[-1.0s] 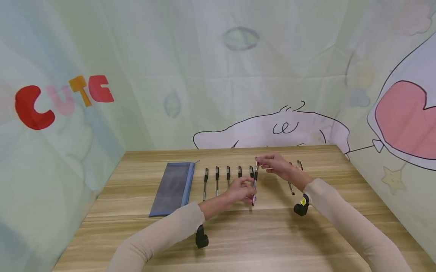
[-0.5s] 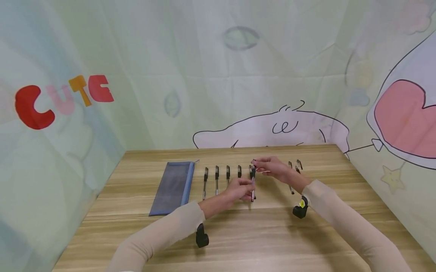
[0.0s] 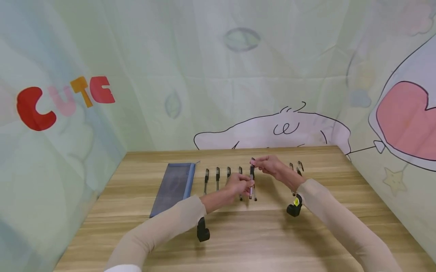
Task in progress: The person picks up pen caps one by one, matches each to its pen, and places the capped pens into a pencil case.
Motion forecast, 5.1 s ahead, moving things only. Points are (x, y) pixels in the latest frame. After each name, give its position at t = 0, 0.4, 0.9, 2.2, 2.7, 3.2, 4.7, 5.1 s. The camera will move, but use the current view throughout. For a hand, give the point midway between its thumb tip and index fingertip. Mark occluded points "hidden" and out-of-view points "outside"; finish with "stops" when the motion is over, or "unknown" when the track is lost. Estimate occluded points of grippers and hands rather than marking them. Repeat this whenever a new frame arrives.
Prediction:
black gel pen: (251, 182) (254, 182) (258, 182) (266, 184) stops
black gel pen: (291, 186) (291, 186) (291, 186) (291, 186) (291, 186) (291, 182) (279, 181) (262, 178)
clear and black pen cap: (253, 164) (254, 165) (258, 165) (264, 170) stops
left hand: (246, 181) (247, 180) (251, 181) (257, 187) (265, 177) (283, 179) (271, 183) (254, 182)
right hand: (243, 161) (244, 163) (249, 164) (276, 166) (282, 165) (295, 168) (297, 171) (291, 169)

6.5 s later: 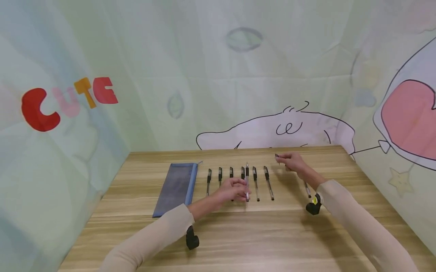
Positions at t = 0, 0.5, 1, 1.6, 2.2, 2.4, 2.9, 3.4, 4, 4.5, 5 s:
black gel pen: (247, 183) (248, 183) (250, 182) (255, 184) (254, 183) (254, 182) (251, 182) (253, 182) (256, 180) (261, 180) (271, 179)
clear and black pen cap: (277, 157) (268, 159) (261, 159) (258, 159) (256, 163) (256, 163) (253, 163) (251, 164) (256, 163) (261, 164) (270, 164)
left hand: (240, 187) (242, 187) (243, 186) (248, 188) (248, 186) (248, 186) (245, 184) (247, 185) (250, 184) (254, 181) (264, 180)
right hand: (267, 158) (258, 160) (252, 160) (249, 158) (247, 162) (247, 162) (244, 163) (242, 163) (255, 165) (275, 168) (284, 169)

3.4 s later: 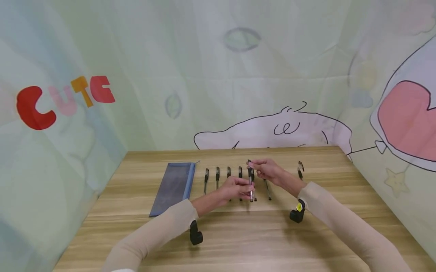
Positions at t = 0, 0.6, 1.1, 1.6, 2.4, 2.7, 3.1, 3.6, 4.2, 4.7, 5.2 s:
black gel pen: (250, 182) (253, 180) (258, 179) (268, 179) (280, 179) stops
black gel pen: (300, 176) (300, 176) (300, 176) (300, 176) (300, 176) (300, 176) (300, 176) (300, 176) (304, 182) (300, 183) (282, 178)
clear and black pen cap: (249, 164) (253, 163) (258, 164) (268, 164) (277, 166) stops
left hand: (245, 185) (247, 184) (251, 181) (261, 180) (274, 185) (272, 184) (272, 180) (292, 178) (293, 187) (291, 186) (274, 177)
right hand: (240, 163) (252, 165) (272, 167) (281, 169) (284, 171) (284, 170) (289, 168) (303, 166) (311, 170) (306, 169) (304, 168)

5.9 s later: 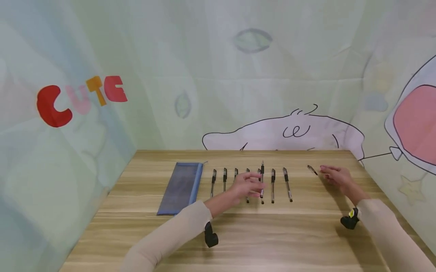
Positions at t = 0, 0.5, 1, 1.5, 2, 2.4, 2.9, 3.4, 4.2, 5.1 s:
black gel pen: (262, 181) (256, 187) (252, 187) (255, 190) (256, 191) (257, 192) (257, 193) (257, 191) (255, 184) (257, 185)
clear and black pen cap: (313, 170) (312, 169) (308, 166) (295, 161) (277, 162) (267, 164) (263, 168) (261, 171) (260, 166) (261, 167)
left hand: (255, 180) (249, 187) (246, 187) (248, 190) (249, 191) (250, 191) (251, 193) (250, 194) (249, 186) (250, 187)
right hand: (310, 166) (302, 168) (299, 166) (285, 161) (267, 162) (258, 164) (254, 168) stops

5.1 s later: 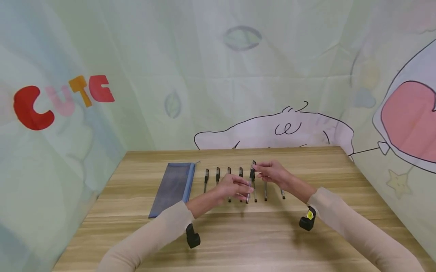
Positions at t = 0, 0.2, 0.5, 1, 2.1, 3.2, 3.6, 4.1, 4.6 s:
black gel pen: (250, 184) (251, 183) (251, 183) (252, 180) (278, 176) (300, 182) stops
clear and black pen cap: (253, 165) (255, 166) (253, 164) (253, 163) (280, 162) (295, 169) stops
left hand: (243, 186) (244, 187) (243, 186) (244, 183) (269, 177) (292, 181) (290, 178) (240, 163) (185, 171)
right hand: (244, 167) (245, 167) (251, 165) (268, 170) (299, 179) (305, 183) (304, 184) (302, 183) (286, 177)

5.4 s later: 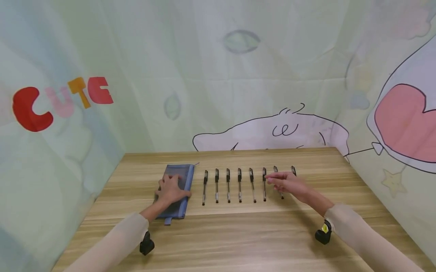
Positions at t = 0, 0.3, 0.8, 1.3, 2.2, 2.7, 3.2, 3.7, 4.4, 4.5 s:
black gel pen: (204, 187) (204, 187) (204, 187) (204, 187) (205, 185) (196, 177) (185, 181) (183, 185) hidden hidden
left hand: (179, 185) (177, 184) (175, 183) (173, 182) stops
right hand: (258, 178) (247, 178) (219, 174) (201, 175) (196, 179) (191, 168) (180, 176) (178, 178) (176, 183) (176, 183)

